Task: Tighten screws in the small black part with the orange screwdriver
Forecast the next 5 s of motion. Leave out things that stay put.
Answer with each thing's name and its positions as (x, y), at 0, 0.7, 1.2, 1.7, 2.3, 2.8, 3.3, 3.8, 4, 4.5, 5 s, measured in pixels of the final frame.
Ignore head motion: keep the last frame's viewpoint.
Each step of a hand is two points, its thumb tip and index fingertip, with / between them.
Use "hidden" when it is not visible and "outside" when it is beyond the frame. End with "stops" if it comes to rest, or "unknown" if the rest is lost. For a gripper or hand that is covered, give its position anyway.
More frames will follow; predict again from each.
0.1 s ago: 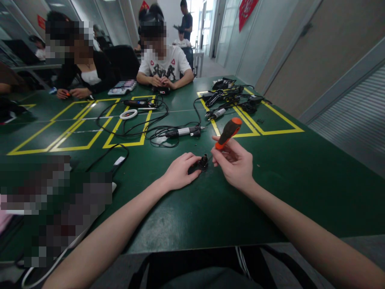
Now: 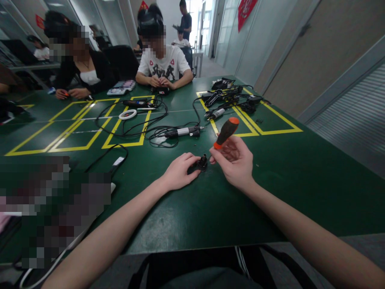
orange and black screwdriver: (222, 139) (224, 138) (230, 141) (226, 141) (222, 140) (221, 138) (224, 140) (221, 138) (222, 137) (224, 138) (218, 140)
right hand: (207, 152)/(215, 139) (211, 150)/(220, 143) (210, 150)/(219, 142) (206, 153)/(209, 144) (208, 151)/(205, 146) (211, 150)/(207, 145) (209, 151)/(210, 146) (207, 153)/(212, 144) (211, 150)/(209, 140) (209, 150)/(208, 144) (207, 155)/(213, 142)

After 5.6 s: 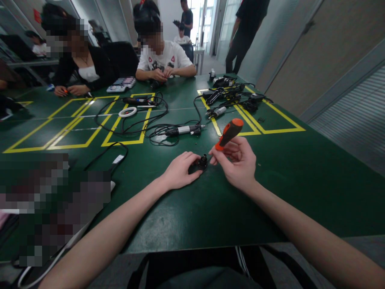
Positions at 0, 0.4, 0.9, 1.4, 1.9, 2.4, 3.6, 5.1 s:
orange and black screwdriver: (225, 139) (225, 137) (222, 136) (224, 138) (222, 137) (220, 136) (216, 137) (225, 137)
right hand: (208, 152)/(219, 141) (213, 150)/(211, 141) (213, 150)/(211, 137) (208, 152)/(215, 145) (206, 154)/(217, 143) (210, 151)/(209, 139) (208, 153)/(207, 144) (210, 150)/(209, 142)

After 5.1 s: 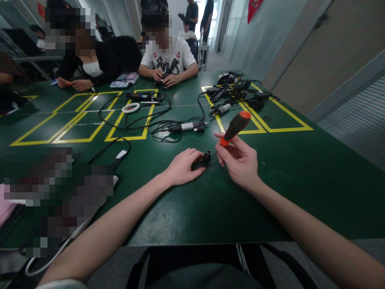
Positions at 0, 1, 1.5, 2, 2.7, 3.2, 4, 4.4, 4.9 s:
right hand: (214, 147)/(213, 138) (217, 148)/(219, 136) (213, 148)/(218, 141) (214, 148)/(216, 134) (213, 148)/(224, 134) (215, 147)/(227, 137) (215, 148)/(217, 135) (215, 149)/(221, 139) (215, 150)/(221, 138)

